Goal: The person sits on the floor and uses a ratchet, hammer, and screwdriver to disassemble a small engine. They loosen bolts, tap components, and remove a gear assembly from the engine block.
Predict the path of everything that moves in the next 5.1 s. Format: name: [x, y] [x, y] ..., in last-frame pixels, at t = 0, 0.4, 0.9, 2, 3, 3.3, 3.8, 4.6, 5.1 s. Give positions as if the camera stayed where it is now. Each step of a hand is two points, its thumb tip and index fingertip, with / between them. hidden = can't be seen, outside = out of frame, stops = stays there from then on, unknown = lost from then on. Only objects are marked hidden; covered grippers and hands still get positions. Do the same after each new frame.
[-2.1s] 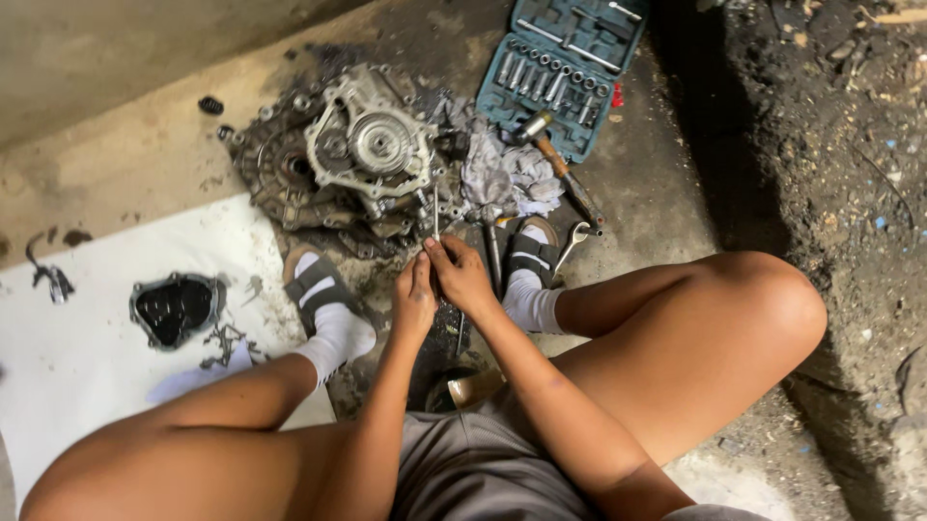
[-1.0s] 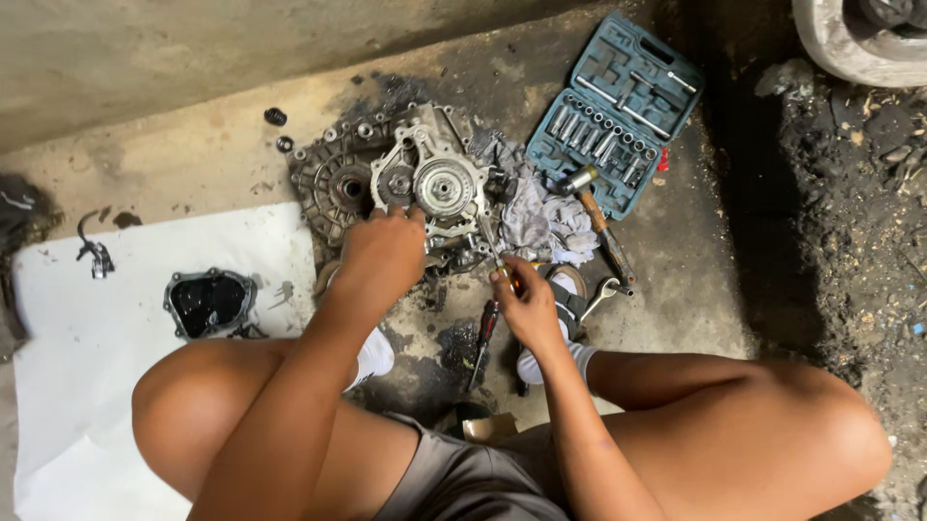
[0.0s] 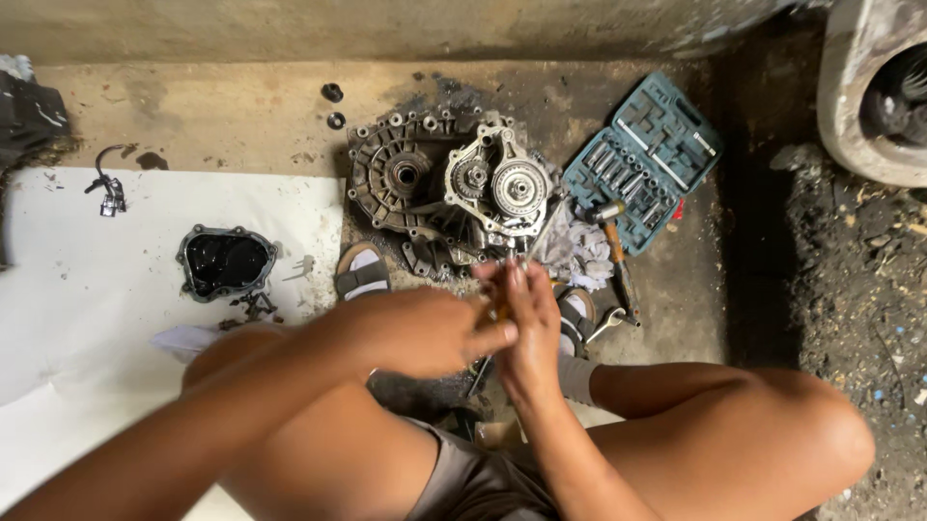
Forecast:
amber-handled screwdriver: [520, 272] [414, 168] [448, 152] [471, 152] [473, 148] [475, 151] [475, 150] [478, 150] [451, 128]
left hand: [502, 327]/[475, 320] [417, 186]/[392, 204] [445, 153]/[429, 159] [462, 127]/[457, 143] [462, 126]/[460, 132] [463, 131]/[459, 140] [463, 130]/[458, 140] [468, 132]/[444, 146] [439, 113]/[433, 126]
right hand: [515, 273]/[506, 273] [481, 219]/[483, 210] [562, 169]/[563, 164] [531, 176]/[543, 161] [512, 195]/[527, 171] [515, 199]/[527, 174] [518, 204]/[523, 170] [524, 212]/[534, 183] [523, 209]/[537, 187]

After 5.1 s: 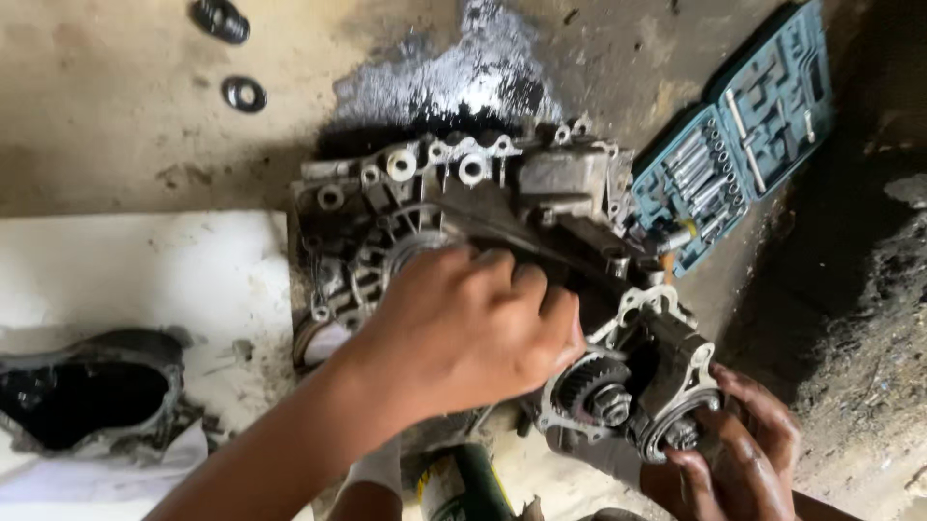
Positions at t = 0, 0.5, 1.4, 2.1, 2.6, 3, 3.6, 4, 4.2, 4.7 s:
amber-handled screwdriver: [594, 350] [599, 348] [608, 346] outside hidden hidden hidden hidden [520, 446] [570, 507]
left hand: [558, 286]/[531, 294] [565, 296]/[535, 315] [586, 286]/[562, 288] unknown
right hand: [669, 437]/[703, 407] [672, 444]/[699, 411] [660, 445]/[698, 407] [664, 434]/[711, 407] [660, 394]/[671, 364] [649, 396]/[669, 375] outside outside outside outside

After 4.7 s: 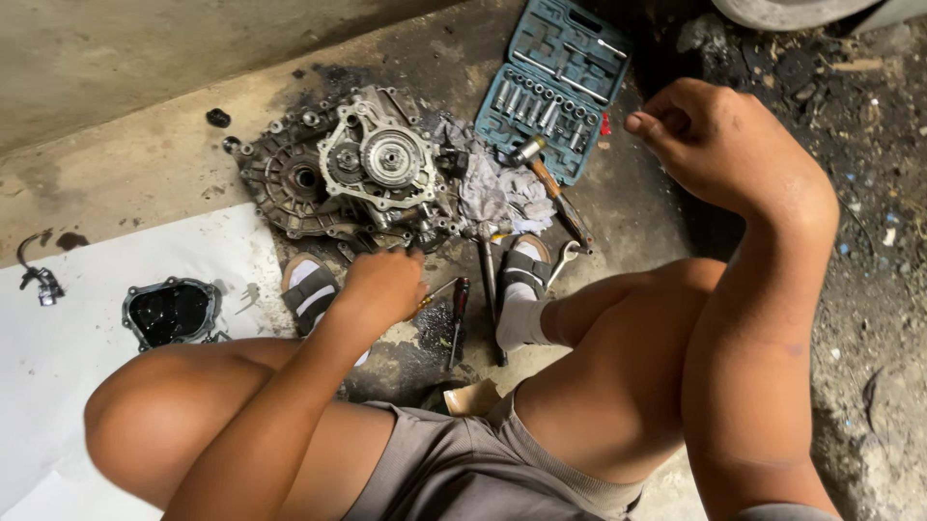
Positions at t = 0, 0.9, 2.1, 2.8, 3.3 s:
left hand: [421, 286]/[408, 264] [398, 169]/[388, 148] [412, 185]/[378, 141] [416, 189]/[386, 131] [416, 189]/[391, 141]
right hand: [632, 125]/[654, 119] [565, 160]/[591, 147] [544, 165]/[569, 141] [544, 172]/[561, 149] [548, 171]/[572, 154]

